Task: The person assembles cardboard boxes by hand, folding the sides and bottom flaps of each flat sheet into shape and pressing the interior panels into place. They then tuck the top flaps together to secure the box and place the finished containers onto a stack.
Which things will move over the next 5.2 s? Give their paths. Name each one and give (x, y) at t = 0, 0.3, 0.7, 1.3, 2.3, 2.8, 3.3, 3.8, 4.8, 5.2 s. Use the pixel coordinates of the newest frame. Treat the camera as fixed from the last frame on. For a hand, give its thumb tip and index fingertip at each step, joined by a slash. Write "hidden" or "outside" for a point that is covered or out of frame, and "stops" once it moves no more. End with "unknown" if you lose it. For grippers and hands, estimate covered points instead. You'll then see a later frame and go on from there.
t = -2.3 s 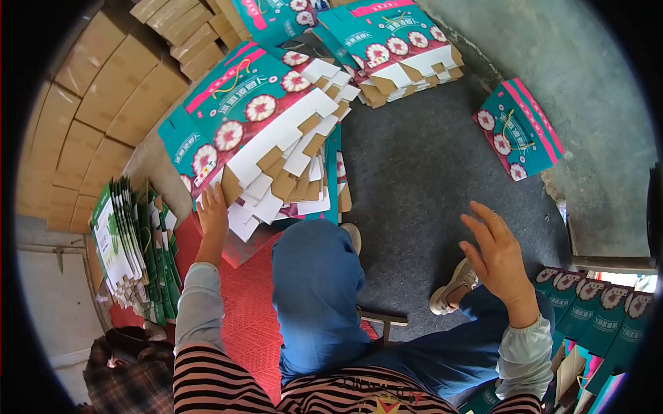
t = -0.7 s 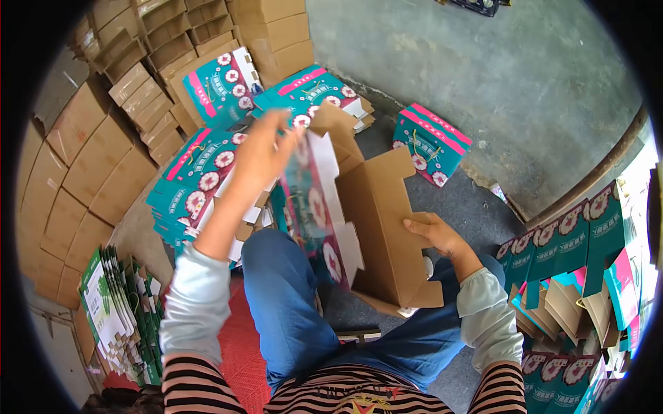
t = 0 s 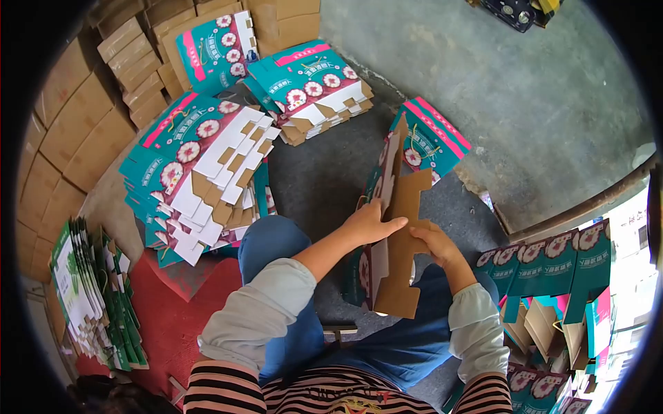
teal and pink cardboard gift box: (392, 219) (396, 225) (381, 211) (388, 212) (387, 208) (385, 210) (391, 210) (380, 212) (398, 231) (388, 225)
left hand: (401, 221)/(380, 204) (392, 216)/(375, 198) (393, 220)/(369, 224) (377, 200)/(380, 196) (392, 199)/(369, 185) (368, 186)/(357, 156) (352, 232)/(359, 187) (358, 235)/(362, 193) (378, 270)/(374, 237) (396, 290)/(397, 258)
right hand: (411, 227)/(404, 225) (414, 228)/(406, 225) (406, 214)/(388, 220) (467, 209)/(473, 193) (404, 238)/(396, 220) (401, 225)/(394, 220) (415, 201)/(417, 210) (404, 206)/(414, 198) (400, 214)/(411, 197) (421, 187)/(414, 175)

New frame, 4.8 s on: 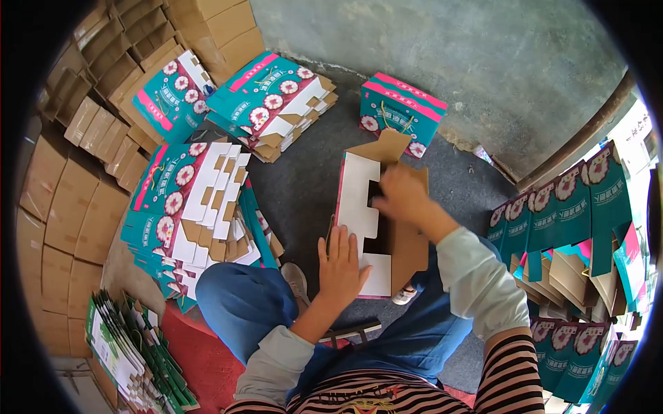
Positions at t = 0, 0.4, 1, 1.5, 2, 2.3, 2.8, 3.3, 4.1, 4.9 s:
teal and pink cardboard gift box: (379, 223) (367, 219) (358, 217) (357, 218) (354, 217) (351, 217) (352, 228) (350, 226) (350, 220) (362, 250)
left hand: (369, 268)/(353, 236) (392, 284)/(383, 252) (341, 269)/(340, 247) (353, 264)/(339, 239) (354, 263)/(341, 241) (356, 270)/(341, 244) (276, 236)/(290, 252) (279, 240)/(297, 246) (279, 238)/(298, 244) (297, 250)/(310, 255)
right hand: (377, 204)/(384, 183) (394, 168)/(383, 157) (414, 190)/(416, 195) (397, 223)/(380, 191) (399, 229)/(381, 207) (395, 231)/(384, 202) (395, 178)/(404, 171) (393, 188)/(405, 172) (392, 188)/(404, 174) (401, 175)/(402, 199)

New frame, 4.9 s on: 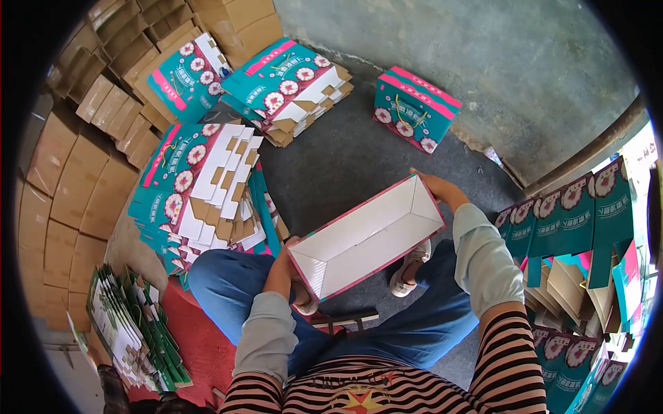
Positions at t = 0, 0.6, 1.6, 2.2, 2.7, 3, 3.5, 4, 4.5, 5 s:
teal and pink cardboard gift box: (366, 238) (363, 204) (356, 212) (361, 210) (362, 212) (361, 213) (360, 215) (356, 216) (358, 213) (363, 213)
left hand: (303, 234)/(315, 239) (274, 216)/(292, 207) (340, 236)/(321, 223) (307, 233)/(312, 231) (303, 233)/(303, 223) (313, 226)/(315, 222) (333, 234)/(331, 214) stops
right hand: (410, 168)/(409, 192) (439, 167)/(427, 167) (406, 214)/(408, 210) (420, 164)/(417, 180) (407, 200)/(409, 177) (404, 211)/(396, 178) (402, 210)/(395, 179) (401, 210)/(395, 179) (421, 186)/(429, 177) (414, 215)/(419, 212)

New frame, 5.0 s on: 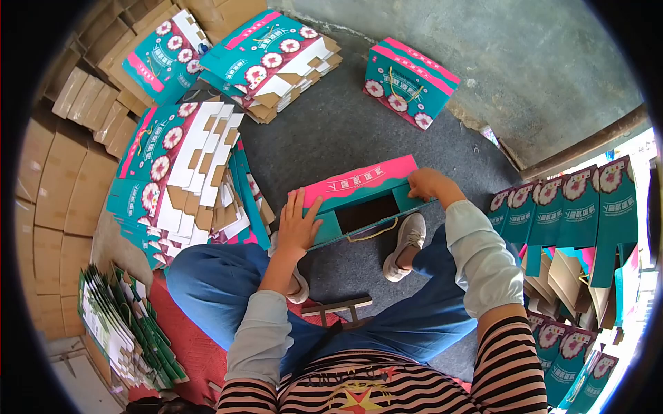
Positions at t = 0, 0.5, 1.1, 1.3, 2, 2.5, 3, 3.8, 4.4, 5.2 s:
teal and pink cardboard gift box: (360, 202) (353, 201) (353, 204) (353, 198) (365, 171) (361, 175) (359, 178) (353, 177) stops
left hand: (320, 222)/(320, 198) (318, 220)/(309, 193) (317, 216)/(298, 218) (313, 214)/(298, 213) (314, 187)/(296, 183) (320, 170)/(306, 172) (285, 166)/(283, 174) (496, 288)/(501, 272) (512, 292)/(519, 279) (536, 221)/(538, 210)
right hand: (412, 198)/(417, 194) (409, 199)/(417, 190) (410, 197)/(419, 187) (411, 194)/(419, 182) (438, 173)/(446, 164) (427, 165)/(429, 168) (439, 169)/(432, 171) (498, 280)/(493, 276) (513, 272)/(510, 264) (514, 260)/(509, 254)

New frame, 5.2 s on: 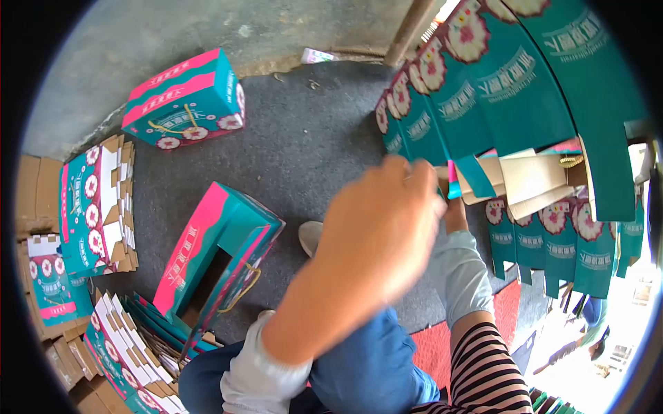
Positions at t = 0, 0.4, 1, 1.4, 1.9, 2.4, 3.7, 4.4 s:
stack of assembled teal gift boxes: (497, 109) (497, 109) (465, 120) (465, 146) (468, 223) (501, 264) (540, 242) (542, 236)
left hand: (433, 206)/(423, 172) (382, 183)/(376, 169) (395, 96)/(398, 81) (385, 124)/(384, 109) (380, 205)/(379, 178) (425, 250)/(424, 212) (495, 229)/(490, 200) (470, 244)/(480, 215)
right hand: (452, 174)/(441, 169) (451, 180)/(442, 171) (454, 184)/(445, 177) (451, 204)/(442, 201) (449, 272)/(440, 271) (465, 305)/(457, 302) (516, 280)/(511, 276) (456, 305)/(451, 308)

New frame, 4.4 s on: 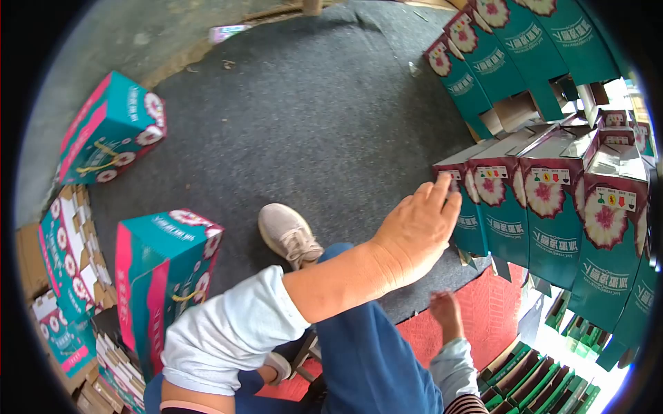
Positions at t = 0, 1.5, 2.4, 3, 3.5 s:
teal and pink cardboard gift box: (166, 274) (325, 157) (359, 102) (399, 99) (392, 95)
left hand: (442, 239)/(453, 192) (265, 248)/(225, 217) (297, 172)/(287, 143) (186, 307)/(176, 288) outside/(218, 406)
right hand: (449, 289)/(443, 293) (433, 165)/(418, 145) (381, 122)/(382, 138) (428, 113)/(412, 108) (409, 124)/(404, 120)

